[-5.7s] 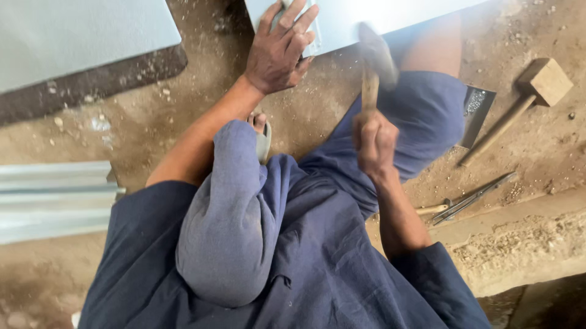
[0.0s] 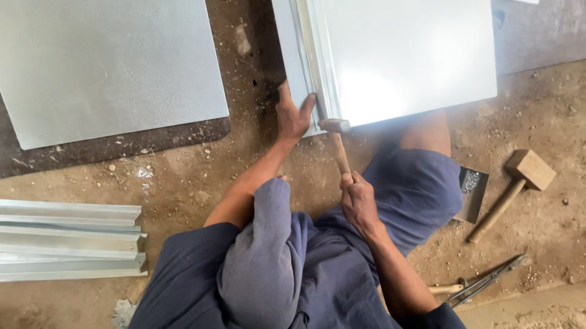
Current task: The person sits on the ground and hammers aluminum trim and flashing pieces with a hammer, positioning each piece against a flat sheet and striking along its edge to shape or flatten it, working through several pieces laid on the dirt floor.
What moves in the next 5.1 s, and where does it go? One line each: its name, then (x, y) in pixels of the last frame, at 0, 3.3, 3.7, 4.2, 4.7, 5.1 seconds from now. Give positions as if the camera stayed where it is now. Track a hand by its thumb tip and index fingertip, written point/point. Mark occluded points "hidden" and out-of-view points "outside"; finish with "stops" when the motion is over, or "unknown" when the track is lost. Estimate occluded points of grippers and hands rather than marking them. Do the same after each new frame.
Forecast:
metal-headed hammer with wooden handle: (340, 154) (334, 191) stops
flat metal sheet with attached trim strip: (385, 55) (365, 116) (362, 98) (380, 97) (385, 97) (370, 96)
left hand: (314, 92)/(293, 73) (314, 100)/(301, 92) (315, 101)/(293, 81) (313, 100)/(289, 80) (331, 116)/(307, 79) (333, 128)/(335, 128)
right hand: (346, 175)/(345, 187) (343, 195)/(353, 189) (463, 181)/(454, 175) (428, 178)/(429, 182) (474, 198)/(468, 210) (365, 157)/(362, 154)

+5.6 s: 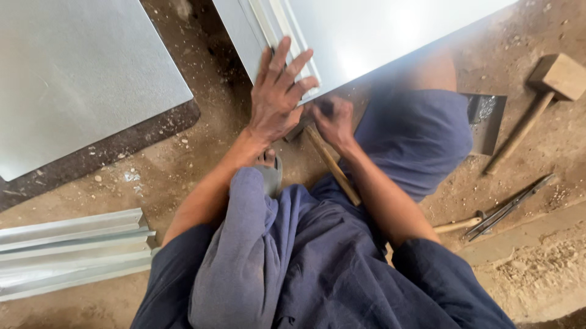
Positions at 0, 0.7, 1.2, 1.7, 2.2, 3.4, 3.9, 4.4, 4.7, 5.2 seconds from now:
metal-headed hammer with wooden handle: (324, 154) (319, 151) (365, 110) (327, 68) (320, 62) (323, 71) (341, 147) (345, 157) stops
flat metal sheet with attached trim strip: (343, 37) (326, 50) (334, 43) (354, 49) (352, 43) (363, 32) (305, 64) (323, 37) (328, 19) outside
left hand: (305, 81)/(317, 82) (294, 86)/(309, 90) (297, 92)/(311, 96) (304, 92)/(310, 93) (301, 97)/(309, 94) (306, 89)/(310, 86) (294, 104)/(307, 95) (296, 98)/(307, 91) (298, 94)/(309, 90) (295, 92)/(306, 93)
right hand: (311, 103)/(311, 102) (318, 167)/(326, 165) (371, 131)/(367, 153) (339, 94)/(339, 103) (328, 95)/(337, 109) (338, 90)/(341, 111) (328, 151)/(340, 149) (439, 122)/(444, 114) (440, 128)/(444, 125) (447, 117)/(447, 115)

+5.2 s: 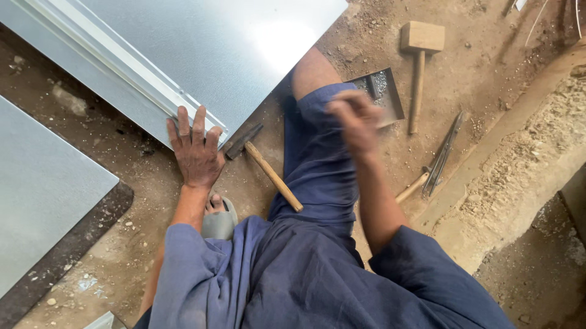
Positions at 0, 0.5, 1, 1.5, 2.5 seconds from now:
metal-headed hammer with wooden handle: (266, 167) (266, 167) (266, 167) (253, 168) (140, 74)
flat metal sheet with attached trim strip: (192, 50) (189, 54) (156, 23) (237, 64) (238, 57)
left hand: (209, 134)/(218, 131) (212, 139)/(219, 130) (129, 70)/(121, 39) (214, 141)/(228, 138) (226, 141)/(230, 136)
right hand: (336, 104)/(334, 102) (238, 155)/(236, 151) (135, 59)/(126, 31) (259, 185)/(261, 162) (198, 89)/(218, 103)

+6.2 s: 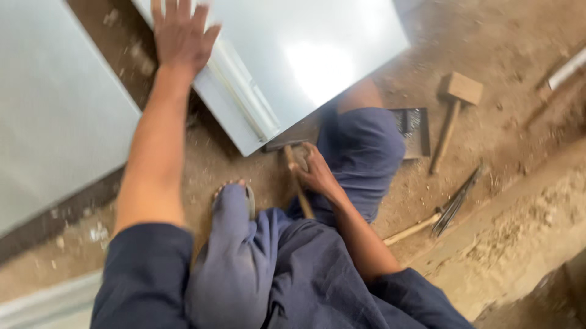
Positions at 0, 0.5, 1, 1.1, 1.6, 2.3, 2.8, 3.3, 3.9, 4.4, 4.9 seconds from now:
flat metal sheet with attached trim strip: (279, 57) (226, 53) (166, 60) (162, 64) (190, 109) (190, 109) (198, 122) (206, 124) (188, 131) (182, 139) (168, 146)
left hand: (217, 24)/(204, 9) (215, 133)/(201, 104) (227, 122)/(210, 113) (233, 126)/(216, 110) (268, 144)/(264, 139) (271, 150)/(270, 145) (248, 140)/(251, 126) (227, 127)/(251, 117) (227, 130)/(248, 123) (223, 135)/(248, 126) (216, 137)/(236, 122)
right hand: (289, 162)/(299, 143) (298, 139)/(295, 141) (313, 55)/(312, 44) (337, 56)/(335, 47) (400, 147)/(400, 144) (378, 148)/(380, 142) (411, 135)/(410, 144) (384, 140)/(383, 131) (320, 140)/(319, 137) (272, 137)/(272, 133) (280, 132)/(280, 128)

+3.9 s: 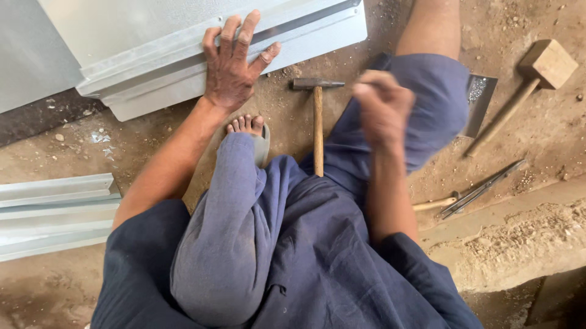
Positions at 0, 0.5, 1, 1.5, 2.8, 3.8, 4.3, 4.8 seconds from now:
metal-headed hammer with wooden handle: (318, 122) (318, 122) (318, 122) (342, 124) (322, 68) (324, 76) (309, 115) (309, 118)
flat metal sheet with attached trim strip: (201, 41) (193, 50) (174, 58) (194, 55) (205, 49) (207, 37) (222, 28) (261, 32)
left hand: (251, 51)/(278, 47) (244, 56)/(278, 51) (236, 59)/(264, 44) (254, 55)/(275, 54) (250, 64)/(271, 53) (256, 58)/(275, 54) (189, 61)/(231, 50) (217, 70)/(244, 66)
right hand: (360, 90)/(360, 87) (302, 71)/(303, 66) (314, 68)/(315, 63) (341, 144)/(333, 133) (329, 103)/(337, 123) (334, 106)/(340, 121) (304, 109)/(320, 99) (383, 39)/(379, 49)

